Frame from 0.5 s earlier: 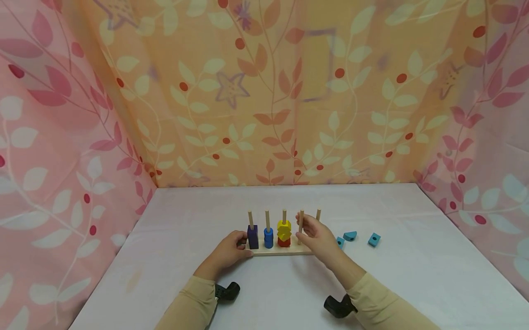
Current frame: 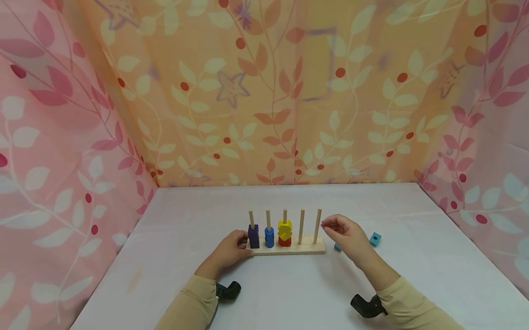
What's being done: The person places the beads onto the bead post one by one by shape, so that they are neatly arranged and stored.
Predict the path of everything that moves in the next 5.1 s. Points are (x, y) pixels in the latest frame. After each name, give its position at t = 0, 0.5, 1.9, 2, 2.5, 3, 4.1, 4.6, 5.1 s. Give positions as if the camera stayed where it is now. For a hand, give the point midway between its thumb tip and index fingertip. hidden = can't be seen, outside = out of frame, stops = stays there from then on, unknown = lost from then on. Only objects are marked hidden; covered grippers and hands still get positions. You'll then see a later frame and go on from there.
teal half-round bead: (375, 239) (375, 239) (372, 241) (371, 241) (373, 239) (361, 218) (306, 205) (302, 212) (301, 226)
right hand: (323, 227) (367, 223) (372, 245) (371, 245) (368, 242) (358, 218) (304, 206) (300, 212) (302, 227)

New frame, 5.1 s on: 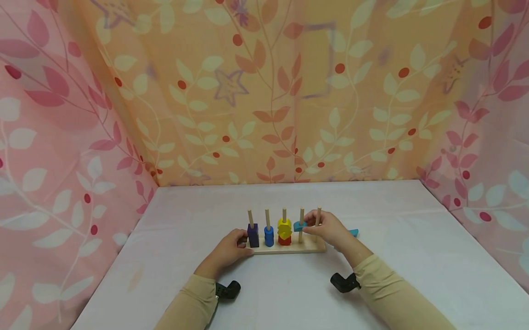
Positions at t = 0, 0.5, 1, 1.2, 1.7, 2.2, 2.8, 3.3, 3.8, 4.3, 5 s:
teal half-round bead: (300, 225) (299, 238) stops
teal half-round bead: (340, 243) (340, 243) (340, 243) (340, 243) (340, 243) (341, 241) (327, 199) (307, 200) (302, 207) (300, 220) (299, 235)
right hand: (302, 226) (302, 238) (307, 238) (317, 233) (340, 241) (341, 245) (329, 200) (310, 200) (302, 209) (303, 220) (301, 237)

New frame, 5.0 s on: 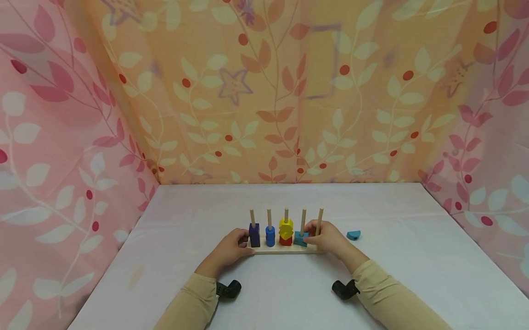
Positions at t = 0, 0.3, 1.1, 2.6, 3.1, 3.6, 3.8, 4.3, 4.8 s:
teal half-round bead: (354, 235) (354, 235) (354, 235) (350, 226) (334, 196) (310, 203) (307, 205) (305, 214) (303, 228)
right hand: (302, 238) (308, 235) (356, 227) (349, 229) (333, 198) (309, 204) (306, 207) (306, 215) (304, 229)

